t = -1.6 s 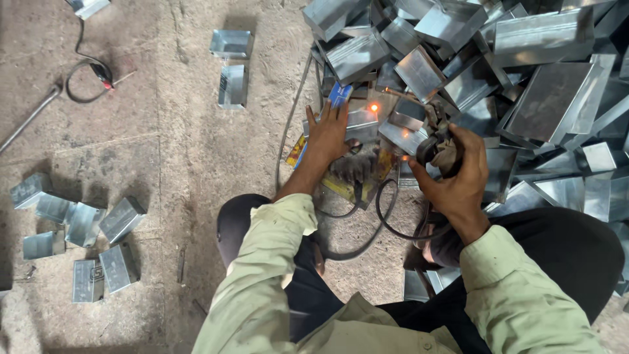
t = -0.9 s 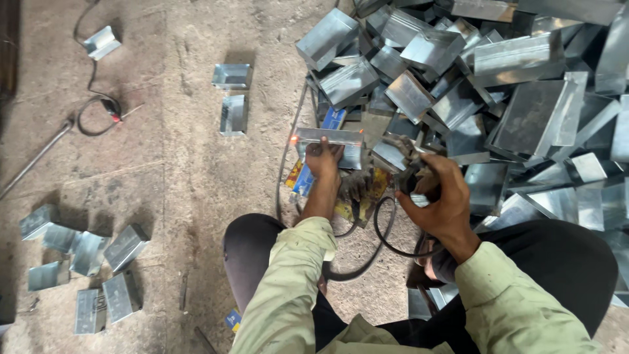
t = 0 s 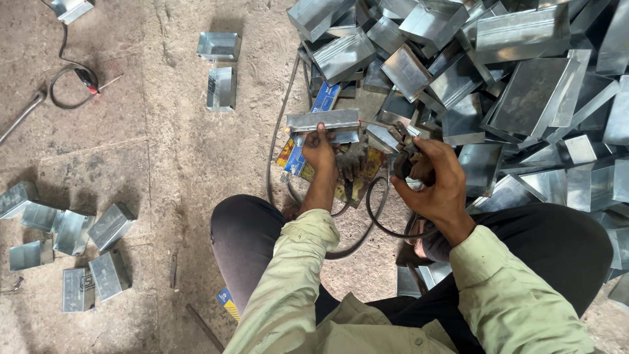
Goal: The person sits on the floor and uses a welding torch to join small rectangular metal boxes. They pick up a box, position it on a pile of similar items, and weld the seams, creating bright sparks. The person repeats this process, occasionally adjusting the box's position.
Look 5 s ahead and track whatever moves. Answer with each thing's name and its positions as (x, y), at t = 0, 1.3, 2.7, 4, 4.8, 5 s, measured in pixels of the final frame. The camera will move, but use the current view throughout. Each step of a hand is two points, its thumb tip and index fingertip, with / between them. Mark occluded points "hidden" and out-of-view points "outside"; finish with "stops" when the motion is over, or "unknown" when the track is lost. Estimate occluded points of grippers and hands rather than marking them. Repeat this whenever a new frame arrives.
welding electrode holder: (409, 157) (425, 141) (409, 161) (424, 148) (408, 157) (408, 160)
right hand: (395, 176)/(415, 139) (405, 155)/(433, 126) (396, 180)/(415, 138) (406, 164)/(433, 132) (393, 174)/(414, 133) (397, 172)/(402, 150)

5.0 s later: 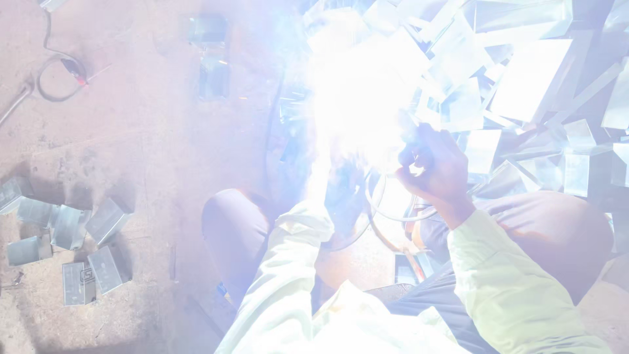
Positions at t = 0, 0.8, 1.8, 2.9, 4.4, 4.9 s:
welding electrode holder: (413, 149) (418, 143) (428, 136) (494, 104) (514, 90) (422, 120)
small rectangular metal box: (319, 113) (320, 113) (319, 116) (140, 174) stops
small rectangular metal box: (395, 159) (395, 159) (395, 159) (395, 159) (386, 97) (331, 115)
left hand: (316, 113)/(323, 121) (317, 113)/(323, 123) (318, 115)/(322, 118) (272, 125)/(246, 106) (360, 122)/(360, 92) (313, 122)/(318, 96)
right hand: (402, 161)/(407, 139) (400, 160)/(424, 119) (410, 155)/(436, 121) (461, 119)/(496, 90) (477, 102)/(511, 80) (398, 137)/(435, 105)

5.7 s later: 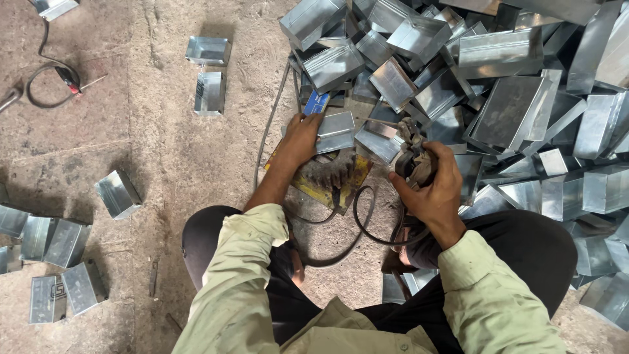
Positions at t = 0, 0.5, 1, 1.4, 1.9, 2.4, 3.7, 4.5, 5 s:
welding electrode holder: (417, 159) (409, 157) (404, 153) (401, 154) (402, 154) (407, 149) (340, 167) (372, 140) (449, 131)
small rectangular metal box: (330, 133) (331, 133) (317, 134) (317, 134) (317, 134) (317, 134) (317, 134) (317, 134) (330, 135)
left hand: (313, 143)/(320, 109) (321, 125)/(318, 91) (277, 85)/(276, 69) (276, 87)/(276, 71) (273, 83)/(270, 70) (264, 91)/(263, 87) (178, 104)/(178, 99) (205, 113)/(206, 109) (336, 137)/(350, 144)
right hand: (392, 174)/(426, 144) (388, 173)/(417, 144) (385, 171)/(412, 142) (386, 170)/(407, 142) (387, 168)/(411, 140) (385, 165)/(416, 136) (326, 181)/(335, 149) (356, 163)/(383, 133) (420, 137)/(463, 117)

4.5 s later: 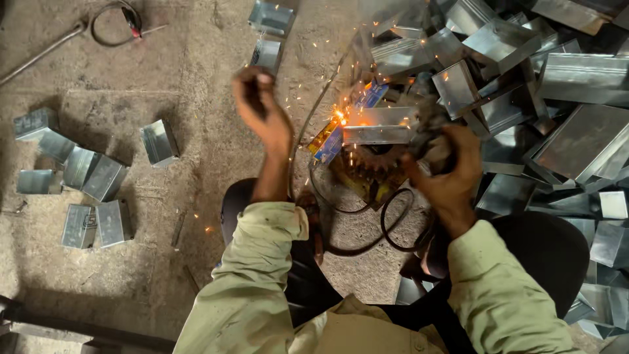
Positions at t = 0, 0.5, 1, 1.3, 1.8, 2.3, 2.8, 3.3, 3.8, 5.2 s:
welding electrode holder: (430, 133) (517, 136) (522, 136) (527, 132) (519, 138) (492, 142) (483, 144) (471, 142) (468, 142) (462, 138)
small rectangular metal box: (378, 126) (375, 122) (368, 101) (369, 94) (364, 109) (367, 118) (375, 116) stops
left hand: (264, 77)/(265, 74) (379, 126)/(391, 136) (390, 131)/(382, 115) (375, 121)/(381, 111) (374, 120)/(385, 104) (378, 109)/(384, 87) (272, 36)/outside outside (366, 217)/(361, 210) (325, 97)/(325, 88)
right hand: (407, 154)/(446, 127) (482, 138)/(537, 123) (490, 139)/(545, 124) (490, 139)/(546, 124) (487, 142)/(542, 125) (463, 150)/(507, 126) (454, 150)/(499, 128) (444, 153)/(483, 128) (445, 153)/(483, 124) (437, 150)/(476, 124)

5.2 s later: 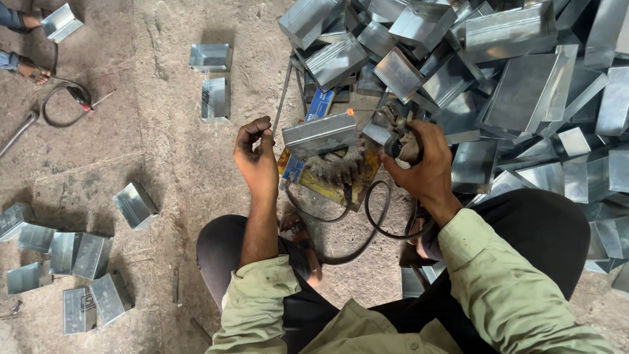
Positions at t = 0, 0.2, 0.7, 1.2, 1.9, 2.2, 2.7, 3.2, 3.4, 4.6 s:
welding electrode holder: (402, 140) (402, 140) (403, 141) (413, 137) (383, 152) (402, 142) (400, 142) (397, 141) (396, 141) (415, 144)
small rectangular metal box: (320, 135) (320, 135) (320, 135) (320, 135) (320, 135) (320, 135) (320, 135) (320, 135) (320, 135) (316, 114)
left hand: (268, 132)/(266, 124) (269, 132)/(268, 125) (271, 132)/(271, 127) (272, 132)/(272, 128) (273, 134)/(271, 126) (276, 133)/(275, 127) (277, 134)/(276, 130) (276, 134)/(275, 125) (275, 132)/(272, 126) (322, 132)/(306, 119)
right hand: (384, 156)/(409, 124) (383, 156)/(408, 124) (383, 156)/(408, 125) (393, 147)/(421, 121) (379, 171)/(386, 146) (383, 157)/(409, 124) (381, 157)/(403, 125) (382, 159)/(401, 126) (382, 161)/(396, 135) (392, 157)/(427, 125)

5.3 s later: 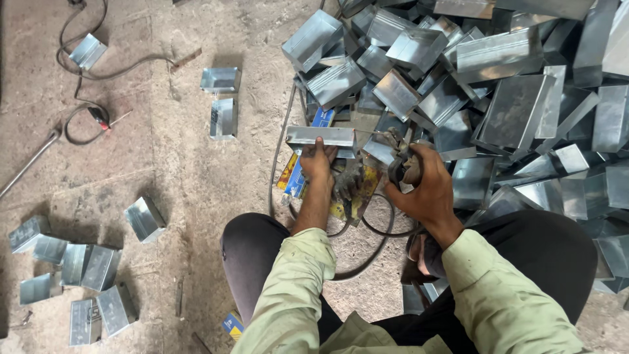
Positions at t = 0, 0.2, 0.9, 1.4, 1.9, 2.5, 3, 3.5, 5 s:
welding electrode holder: (404, 163) (401, 165) (399, 164) (398, 167) (398, 166) (408, 162) (417, 155) (433, 148) (578, 136)
small rectangular metal box: (321, 141) (321, 139) (321, 140) (323, 139) (319, 139) (325, 139) (324, 138) (257, 139) (283, 165)
left hand: (319, 139)/(318, 144) (319, 139)/(319, 142) (320, 139)/(323, 139) (321, 139)/(325, 139) (319, 137)/(325, 144) (324, 138)/(327, 142) (314, 137)/(321, 137) (246, 134)/(245, 134) (437, 161)/(441, 155)
right hand: (388, 180)/(413, 145) (386, 183)/(409, 147) (383, 182)/(405, 149) (385, 183)/(400, 147) (387, 183)/(399, 150) (393, 181)/(417, 145) (402, 171)/(429, 140) (412, 164)/(445, 136) (612, 123)/(588, 115)

